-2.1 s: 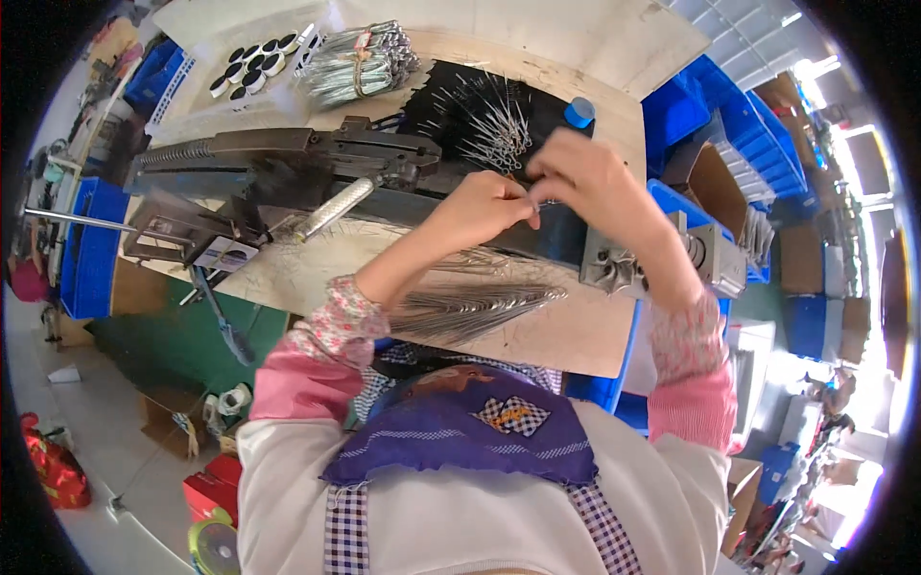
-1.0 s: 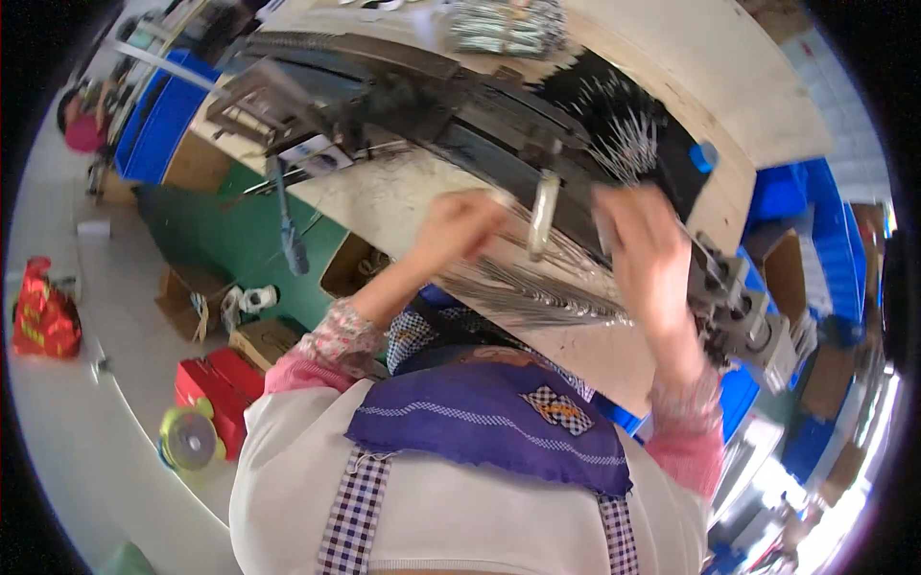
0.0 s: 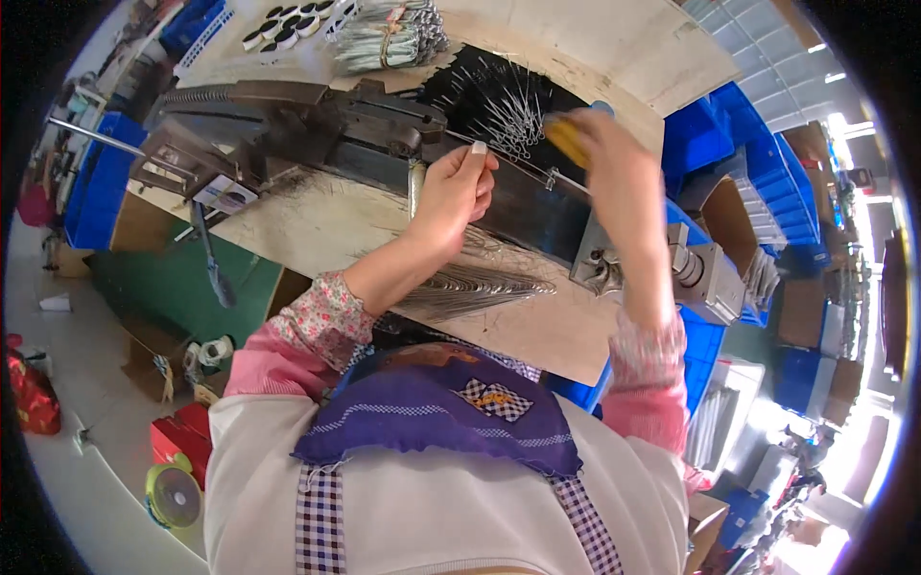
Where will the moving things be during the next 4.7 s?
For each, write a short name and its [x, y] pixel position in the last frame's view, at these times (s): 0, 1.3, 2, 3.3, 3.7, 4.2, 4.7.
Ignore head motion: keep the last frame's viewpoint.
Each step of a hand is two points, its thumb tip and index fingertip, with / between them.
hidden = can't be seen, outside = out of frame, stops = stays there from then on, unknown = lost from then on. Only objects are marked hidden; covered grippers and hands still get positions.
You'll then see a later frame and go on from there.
small yellow bristle holder: [567, 139] [480, 152] [481, 141] [487, 186] [479, 203] stops
small flat metal plate: hidden [483, 137] [487, 131] hidden hidden [580, 228] [521, 178]
silver clamp lever: [416, 187] [416, 187] [416, 187] [416, 187] [416, 187] [416, 187] [421, 159]
blue-handled lever: [216, 273] [216, 273] [216, 273] [216, 273] [167, 277] [220, 270] [220, 270]
bent metal wire stem: hidden hidden hidden hidden hidden [513, 236] [404, 115]
left hand: [486, 150]/[496, 169] [417, 137]/[487, 143] [421, 123]/[493, 141] [473, 211]/[499, 200] [182, 286]/[141, 283] [476, 303]/[484, 259] [441, 178]/[448, 209]
right hand: [581, 144]/[576, 125] [507, 146]/[503, 135] [512, 144]/[504, 134] [492, 272]/[495, 258] [526, 251]/[530, 233] [539, 218]/[533, 204] [541, 179]/[525, 157]

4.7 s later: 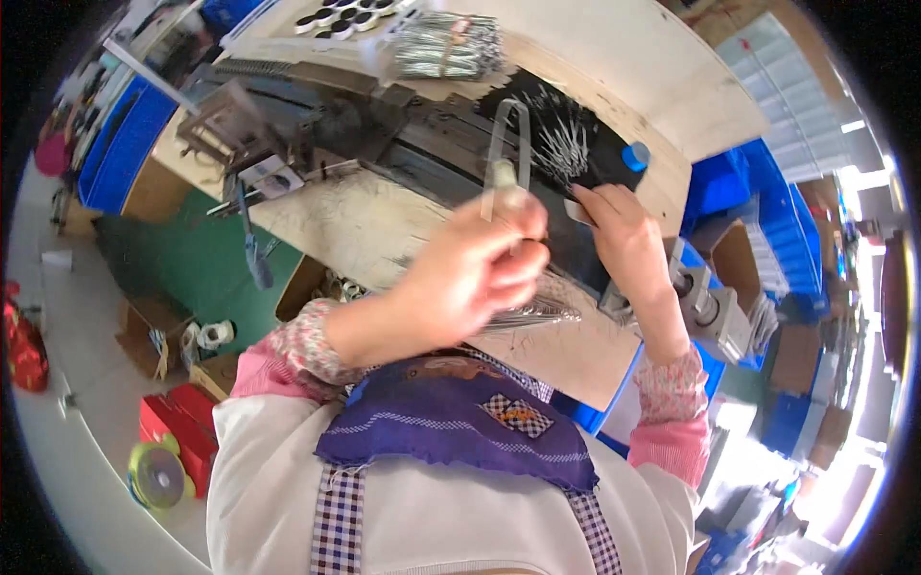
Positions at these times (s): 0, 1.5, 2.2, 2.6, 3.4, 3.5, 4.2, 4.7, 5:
small yellow bristle holder: [532, 228] [532, 228] [539, 240] [644, 252] [558, 179] [558, 176] [539, 171] [542, 160] [542, 169]
small flat metal plate: [578, 211] hidden hidden [684, 252] [587, 157] [581, 157] [542, 162] [520, 177] [545, 157]
silver clamp lever: [502, 180] [497, 200] [492, 211] stops
bent metal wire stem: [509, 137] [537, 160] [564, 183] [547, 180] hidden hidden hidden hidden hidden
left hand: [528, 204]/[530, 234] [502, 196]/[514, 208] [335, 172]/[349, 179] [590, 211]/[583, 232] [542, 165]/[574, 197] [526, 153]/[578, 189] [486, 155]/[551, 171] [491, 147]/[553, 166] [491, 142]/[554, 163]
right hand: [596, 215]/[586, 192] [521, 162]/[527, 152] [560, 242]/[566, 236] [659, 243]/[658, 236] [569, 172]/[556, 164] [576, 176]/[563, 163] [567, 177]/[562, 163] [559, 185]/[544, 170] [567, 168]/[558, 154]

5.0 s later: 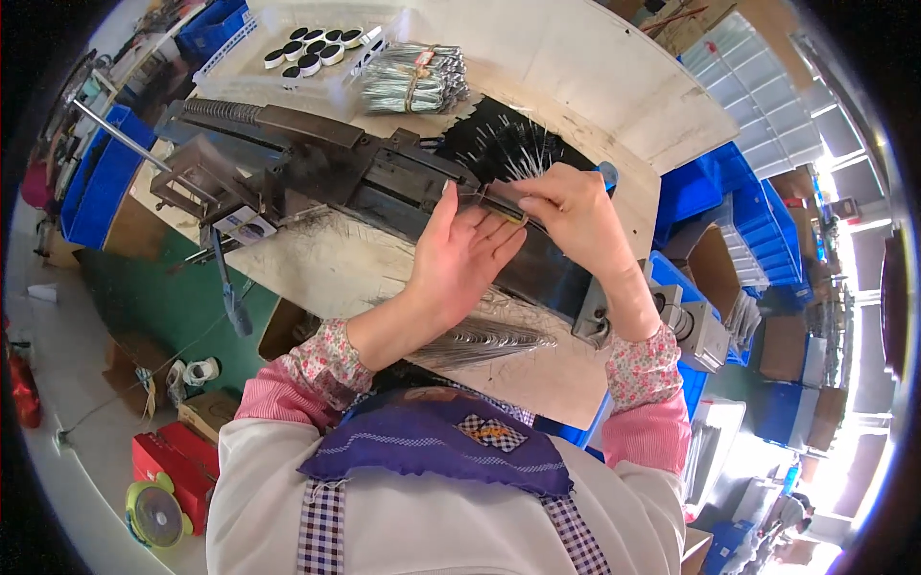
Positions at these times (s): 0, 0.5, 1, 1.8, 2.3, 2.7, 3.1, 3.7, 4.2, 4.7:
small yellow bristle holder: [502, 206] [498, 199] [510, 225] [514, 240] [514, 240] [514, 240] [514, 240] [514, 240] [514, 240] [501, 240]
small flat metal plate: [505, 191] [514, 199] hidden hidden hidden [539, 242] hidden hidden hidden hidden
silver clamp lever: [455, 253] [455, 253] [455, 253] [455, 253] [455, 253] [477, 234] [376, 210] [376, 210] [418, 214] [445, 251]
blue-handled lever: [233, 300] [233, 300] [233, 300] [183, 294] [227, 304] stops
bent metal wire stem: hidden hidden hidden [547, 227] [547, 227] [518, 219] hidden hidden hidden hidden
bent metal wire stem: hidden hidden hidden hidden hidden [498, 217] [491, 291] [530, 218] [501, 196] [525, 221]
left hand: [451, 182]/[515, 196] [448, 187]/[495, 211] [492, 199]/[503, 214] [194, 319]/[157, 295] [466, 304]/[477, 297] [492, 267]/[499, 288] [462, 297]/[467, 315] [484, 211]/[493, 206] [422, 192]/[462, 219] [297, 220]/[317, 231]
right hand: [527, 200]/[518, 187] [537, 218]/[534, 197] [542, 269]/[535, 248] [548, 306]/[555, 297] [552, 277]/[555, 261] [557, 244]/[548, 223] [570, 190]/[569, 183] [536, 224]/[530, 211] [490, 199]/[493, 191] [504, 266]/[497, 249]

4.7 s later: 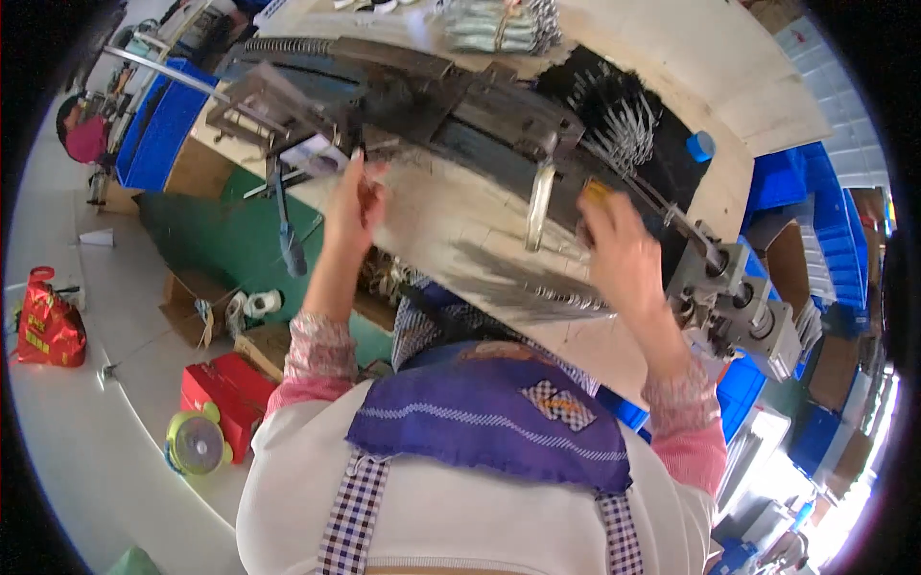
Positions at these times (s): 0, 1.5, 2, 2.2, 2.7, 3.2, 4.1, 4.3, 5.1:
small yellow bristle holder: [596, 194] [622, 172] [606, 158] [606, 161] [608, 158] [608, 159] [606, 159] [620, 196] [625, 199]
small flat metal plate: hidden [651, 141] [639, 146] [621, 141] [617, 152] [612, 150] hidden hidden hidden
blue-handled lever: [289, 241] [289, 241] [289, 241] [289, 241] [289, 241] [289, 241] [289, 241] [289, 241] [265, 225]
bent metal wire stem: [622, 177] [593, 149] hidden hidden hidden hidden hidden [631, 178] [631, 178]
left hand: [373, 156]/[394, 168] [599, 157]/[608, 185] [554, 121]/[624, 159] [543, 134]/[612, 159] [552, 128]/[615, 151] [555, 124]/[617, 151] [572, 126]/[606, 151] [605, 179]/[611, 185] [290, 233]/[246, 215]
right hand: [596, 222]/[590, 203] [632, 156]/[622, 148] [654, 167]/[648, 140] [640, 164]/[631, 142] [637, 169]/[632, 155] [635, 167]/[629, 152] [635, 197]/[634, 175] [600, 284]/[600, 269] [648, 286]/[657, 280]

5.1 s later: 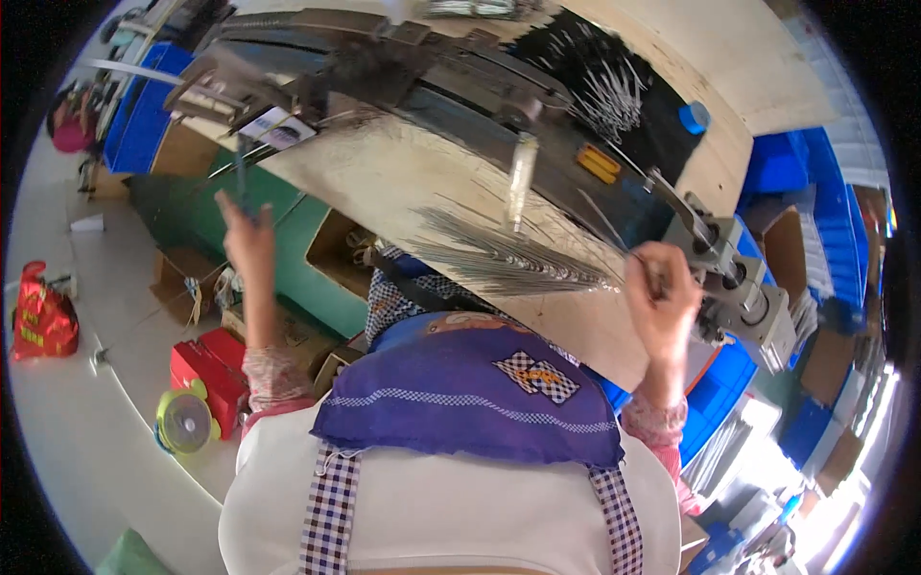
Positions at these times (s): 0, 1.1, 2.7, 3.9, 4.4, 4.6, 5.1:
small yellow bristle holder: [599, 164] [599, 164] hidden [613, 121] [600, 139] [581, 124] [581, 124]
small flat metal plate: hidden [616, 208] [565, 176] hidden [635, 109] [623, 111] [592, 118]
silver clamp lever: [520, 180] [421, 110] [516, 171] stops
blue-handled lever: [242, 198] [266, 212] stops
bent metal wire stem: [612, 147] [590, 148] hidden hidden hidden hidden hidden
bent metal wire stem: [604, 223] [325, 66] hidden [608, 142] hidden hidden hidden
left hand: [265, 206]/[222, 190] [353, 118]/[371, 117] [472, 169]/[474, 177] [582, 129]/[590, 154] [584, 124]/[613, 165] [540, 90]/[613, 137] [513, 96]/[592, 124]
right hand: [628, 263]/[638, 257] [636, 191]/[629, 165] [578, 162]/[576, 139] [640, 124]/[628, 109] [615, 125]/[597, 115] [648, 122]/[639, 100] [613, 135]/[610, 124]

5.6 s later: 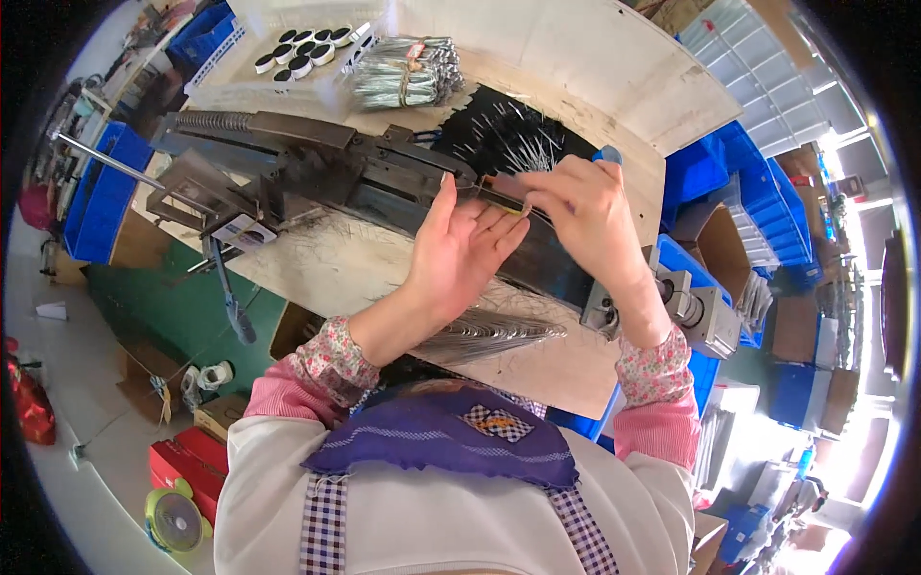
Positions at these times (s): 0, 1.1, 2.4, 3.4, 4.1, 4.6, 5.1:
small yellow bristle holder: [504, 196] [521, 229] [522, 239] [522, 239] [522, 239] [516, 227] [543, 308]
small flat metal plate: [509, 185] hidden hidden hidden hidden [507, 268] hidden
silver clamp lever: [452, 255] [452, 255] [452, 255] [452, 255] [378, 206] [444, 253] [444, 253]
bent metal wire stem: hidden hidden [423, 269] [566, 234] [496, 191] [524, 209] [524, 209]
left hand: [446, 175]/[514, 186] [505, 211]/[511, 218] [436, 292]/[438, 304] [554, 249]/[544, 259] [390, 180]/[423, 206] [357, 240]/[370, 257] [333, 226]/[351, 229]
right hand: [538, 198]/[530, 190] [513, 312]/[513, 304] [586, 236]/[583, 227] [563, 231]/[572, 215] [486, 197]/[492, 185] [512, 248]/[510, 230] [559, 292]/[570, 293]

